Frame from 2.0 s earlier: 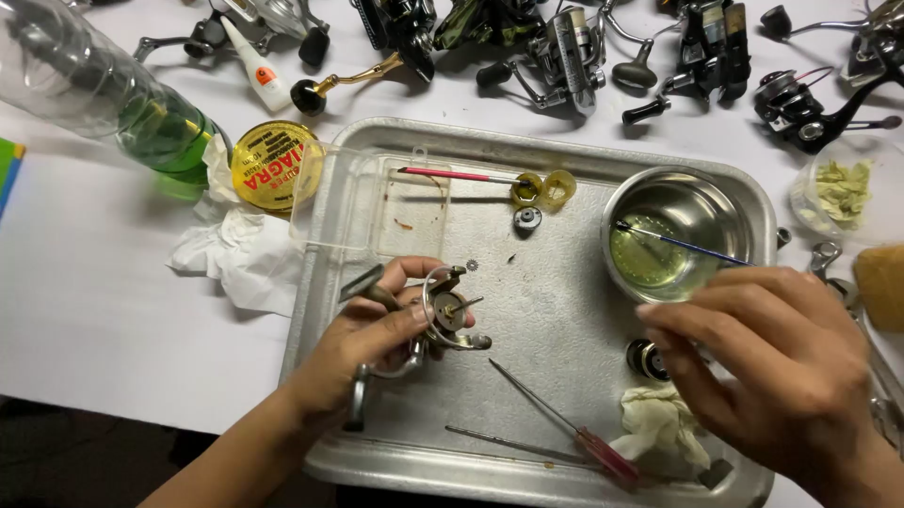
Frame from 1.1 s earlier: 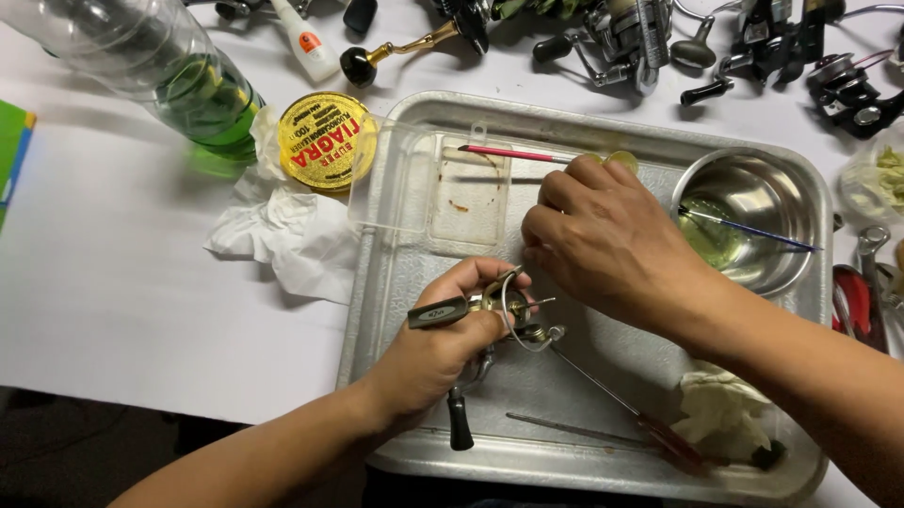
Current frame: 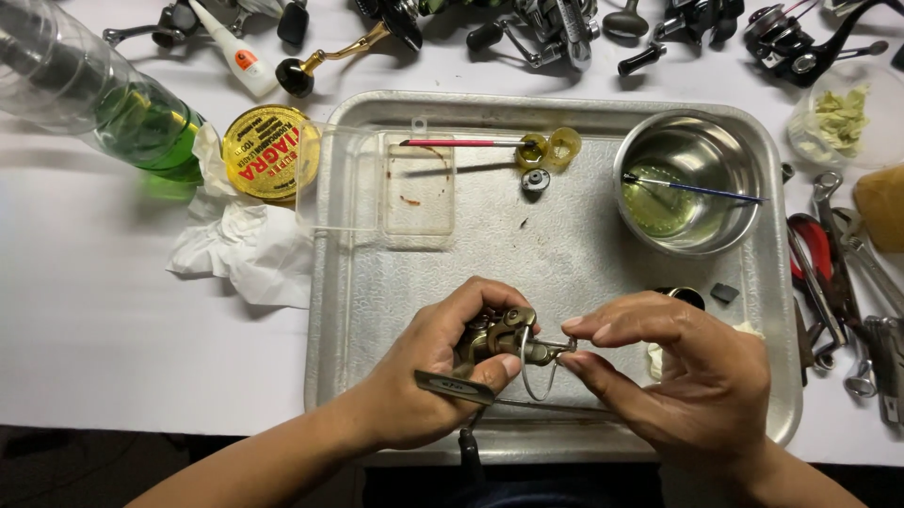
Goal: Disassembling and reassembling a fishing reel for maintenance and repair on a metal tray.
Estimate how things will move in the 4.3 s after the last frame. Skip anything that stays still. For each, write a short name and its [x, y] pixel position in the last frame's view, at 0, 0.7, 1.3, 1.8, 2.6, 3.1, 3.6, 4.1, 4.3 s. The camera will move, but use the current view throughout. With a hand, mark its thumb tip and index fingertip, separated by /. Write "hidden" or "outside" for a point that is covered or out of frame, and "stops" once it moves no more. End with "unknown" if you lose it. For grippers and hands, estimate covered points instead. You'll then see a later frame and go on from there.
bronze spinning reel body: [497, 339] [500, 344] [488, 327] [470, 310] [475, 312] [479, 332] [487, 346] [491, 353] [492, 353]
small dark red washer: [524, 223] [524, 223] [524, 223] [529, 249] [539, 305] hidden hidden hidden hidden
left hand: [515, 361]/[524, 318] [516, 367]/[529, 322] [506, 350]/[512, 309] [491, 335]/[490, 291] [494, 337]/[493, 292] [499, 355]/[505, 313] [503, 372]/[513, 329] stops
right hand: [561, 363]/[601, 346] [552, 362]/[571, 343] [585, 314]/[596, 290] [531, 227]/[533, 214] [542, 311]/[544, 302] [555, 337]/[551, 330] [562, 360]/[561, 359] [565, 354]/[563, 355] [565, 347]/[564, 348]

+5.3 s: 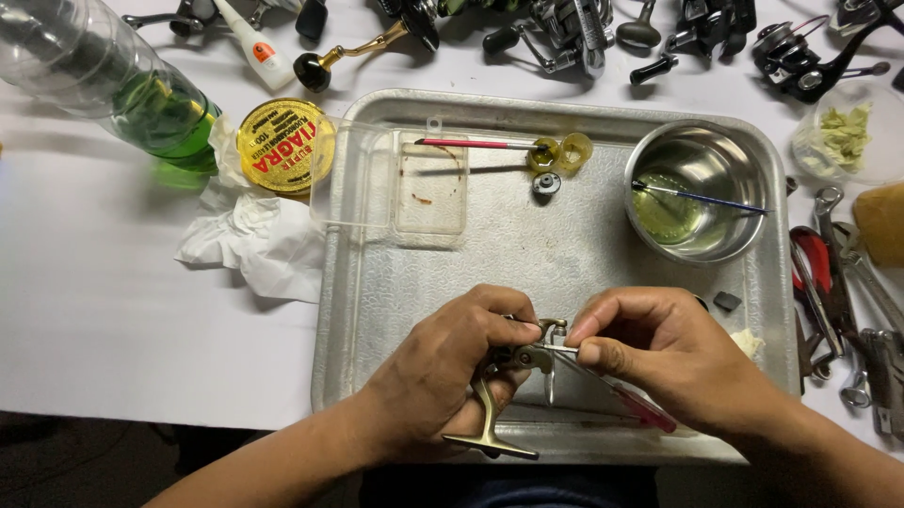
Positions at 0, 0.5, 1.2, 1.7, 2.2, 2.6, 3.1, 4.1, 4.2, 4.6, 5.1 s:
bronze spinning reel body: [514, 353] [497, 342] [499, 328] [502, 340] [502, 340] [497, 341] [501, 339] [509, 342] [509, 342] [513, 346] [498, 333]
small dark red washer: hidden hidden [588, 322] [587, 347] [582, 352] [569, 348] [570, 340] hidden hidden hidden hidden
left hand: [502, 372]/[531, 333] [520, 368]/[521, 322] [513, 349]/[513, 312] [516, 362]/[522, 327] [521, 364]/[525, 329] [519, 365]/[521, 326] [518, 364]/[521, 320] [514, 363]/[530, 325] [513, 365]/[533, 322] [518, 367]/[535, 327] [511, 355]/[531, 302]
right hand: [576, 350]/[570, 348] [578, 351]/[576, 347] [591, 326]/[600, 324] [576, 360]/[625, 346] [565, 364]/[598, 340] [561, 364]/[572, 341] [559, 356]/[570, 336] [558, 345]/[564, 336] [557, 348]/[564, 337] [559, 351]/[561, 339] [681, 315]/[705, 297]

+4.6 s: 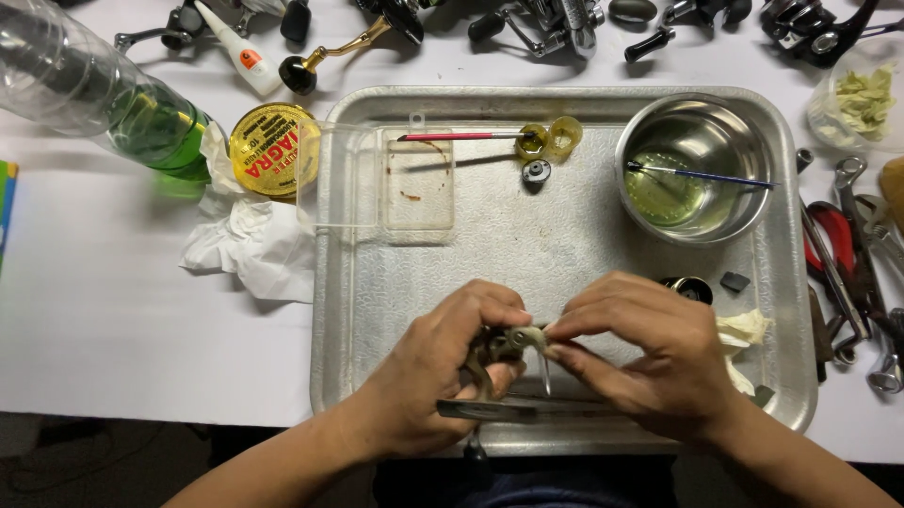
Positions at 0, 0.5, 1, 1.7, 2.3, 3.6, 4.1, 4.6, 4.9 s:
bronze spinning reel body: [501, 344] [484, 332] [481, 335] [474, 324] [473, 324] [468, 332] [482, 309] [480, 314] [486, 334]
black and gold reel spool: [688, 291] [688, 291] [688, 291] [688, 291] [688, 291] [688, 291] [688, 291] [690, 304] [634, 310]
small stained crumpled tissue: [743, 336] [743, 336] [688, 362] [718, 384] [725, 386] [764, 390] [738, 415] stops
left hand: [508, 366]/[523, 324] [497, 354]/[517, 299] [502, 358]/[518, 306] [484, 344]/[496, 319] [498, 344]/[498, 305] [509, 351]/[500, 308] [483, 338]/[487, 285] [490, 345]/[486, 294] [508, 360]/[491, 315]
right hand: [547, 349]/[549, 336] [674, 308]/[699, 288] [693, 370]/[704, 347] [737, 365]/[719, 336] [752, 378]/[728, 343] [763, 366]/[750, 358] [747, 357]/[730, 330] [683, 330]/[685, 285] [646, 345]/[662, 298]

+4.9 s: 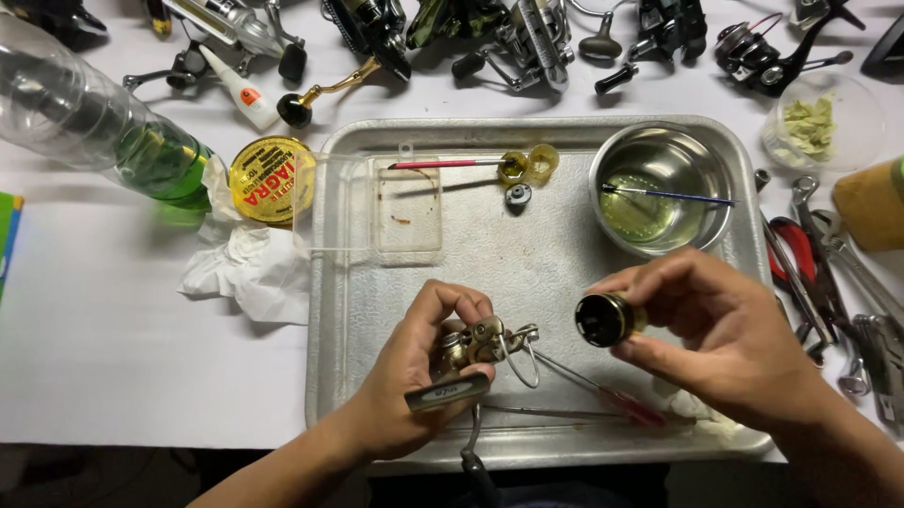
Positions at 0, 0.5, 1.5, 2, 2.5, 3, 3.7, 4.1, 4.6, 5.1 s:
bronze spinning reel body: [470, 344] [480, 361] [479, 344] [474, 336] [469, 335] [512, 283] [519, 283] [543, 305] [519, 296] [508, 312]
black and gold reel spool: [607, 319] [582, 329] [557, 346] [533, 341] [527, 329] [568, 289] [567, 325] [578, 312] [567, 301] [567, 321]
left hand: [492, 367]/[475, 326] [509, 392]/[491, 342] [498, 370]/[491, 329] [485, 352]/[482, 318] [486, 349]/[480, 319] [536, 300]/[524, 266] [546, 309]/[565, 281] [565, 370]/[591, 273] [555, 335]/[559, 270] [535, 325]/[556, 285]
right hand: [620, 351]/[632, 307] [590, 339]/[593, 307] [558, 373]/[559, 337] [541, 382]/[543, 336] [533, 378]/[535, 302] [574, 345]/[605, 264] [567, 345]/[584, 282] [586, 338]/[595, 272] [557, 323]/[571, 259] [584, 342]/[582, 278]

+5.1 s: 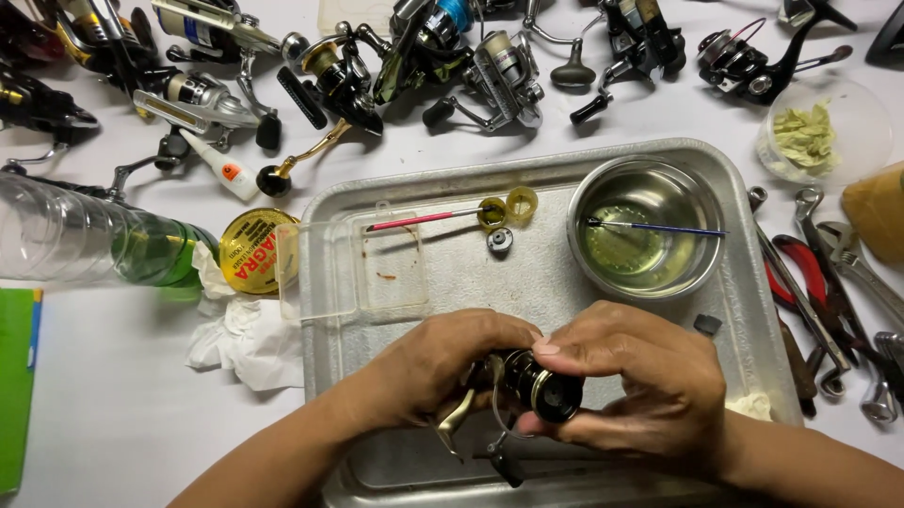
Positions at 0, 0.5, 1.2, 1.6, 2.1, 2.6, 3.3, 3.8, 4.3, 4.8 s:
bronze spinning reel body: [484, 378] [500, 357] [494, 361] [488, 365] [487, 366] [486, 369] [486, 369] [482, 353] [471, 353] [470, 349]
black and gold reel spool: [542, 387] [556, 353] [534, 368] [528, 377] [525, 386] [521, 387] [522, 382] [520, 368] [524, 349] [525, 339]
left hand: [512, 391]/[532, 346] [510, 388]/[544, 315] [524, 428]/[534, 342] [500, 371]/[530, 351] [484, 374]/[528, 351] [493, 371]/[522, 348] [495, 369]/[525, 345] [488, 371]/[514, 328] [497, 379]/[504, 323] [504, 384]/[492, 319]
right hand: [550, 424]/[545, 355] [540, 382]/[547, 323] [535, 396]/[533, 348] [545, 400]/[541, 318] [532, 416]/[518, 360] [517, 427]/[504, 355] [516, 420]/[517, 363] [522, 398]/[517, 346] [533, 386]/[543, 323] [531, 370]/[540, 314]

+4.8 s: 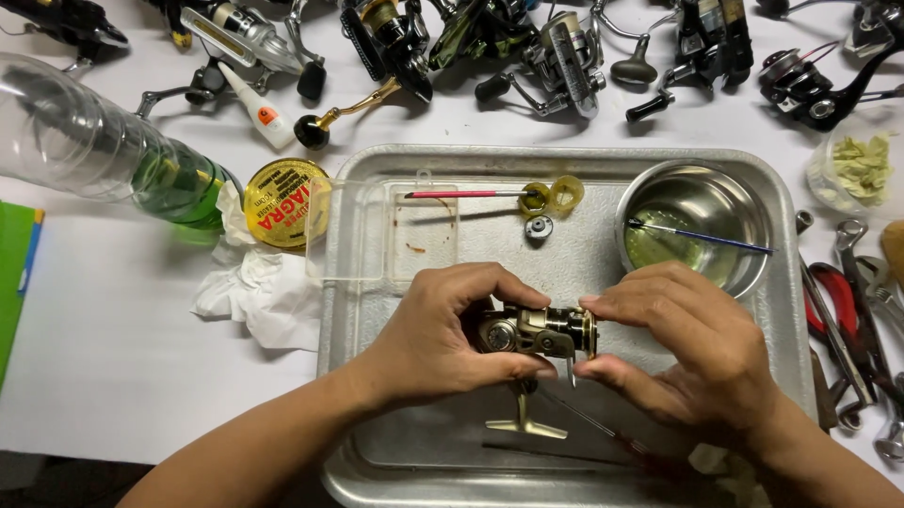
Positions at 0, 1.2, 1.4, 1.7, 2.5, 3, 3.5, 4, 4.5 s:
bronze spinning reel body: [514, 334] [517, 347] [519, 351] [486, 291] [472, 305] [485, 316] [493, 331] stops
black and gold reel spool: [573, 332] [580, 347] [583, 354] [530, 280] [519, 300] [537, 318] [545, 339] stops
small round drag knob: [538, 227] [538, 227] [538, 227] [538, 227] [585, 259] [632, 308] [579, 343] stops
left hand: [549, 375]/[541, 307] [548, 382]/[543, 325] [552, 385]/[563, 326] [490, 296]/[521, 262] [511, 332]/[527, 299] [537, 350]/[541, 314] [547, 374]/[550, 334] stops
right hand: [577, 365]/[592, 308] [581, 389]/[595, 328] [603, 373]/[598, 334] [590, 272]/[590, 258] [596, 270]/[584, 253] [636, 332]/[627, 291] [587, 358]/[572, 327] [581, 354]/[565, 332] [588, 350]/[585, 347]

